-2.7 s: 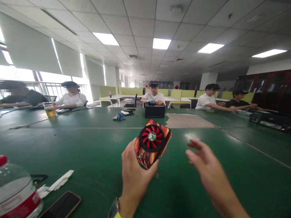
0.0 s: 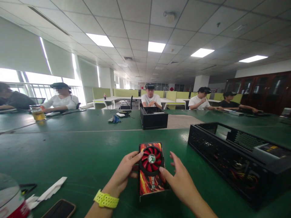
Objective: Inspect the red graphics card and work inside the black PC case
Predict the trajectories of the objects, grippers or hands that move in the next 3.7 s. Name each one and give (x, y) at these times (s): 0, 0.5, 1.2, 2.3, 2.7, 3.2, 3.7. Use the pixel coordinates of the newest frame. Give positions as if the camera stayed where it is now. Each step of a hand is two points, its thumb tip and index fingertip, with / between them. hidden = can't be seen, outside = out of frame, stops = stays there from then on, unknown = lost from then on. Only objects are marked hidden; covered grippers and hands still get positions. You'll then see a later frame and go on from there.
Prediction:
red graphics card: (152, 168) (158, 162) (155, 161) (155, 152) (157, 154) (159, 156) (160, 157)
left hand: (145, 152)/(146, 154) (141, 150)/(144, 153) (146, 161)/(137, 142) (141, 153)/(139, 145) (143, 151)/(140, 144) (145, 154)/(144, 149) (147, 156)/(144, 148)
right hand: (161, 170)/(166, 155) (177, 167)/(169, 157) (172, 158)/(167, 159) (174, 156)/(170, 149) (175, 156)/(177, 145) (175, 155)/(174, 149) (176, 155)/(174, 148)

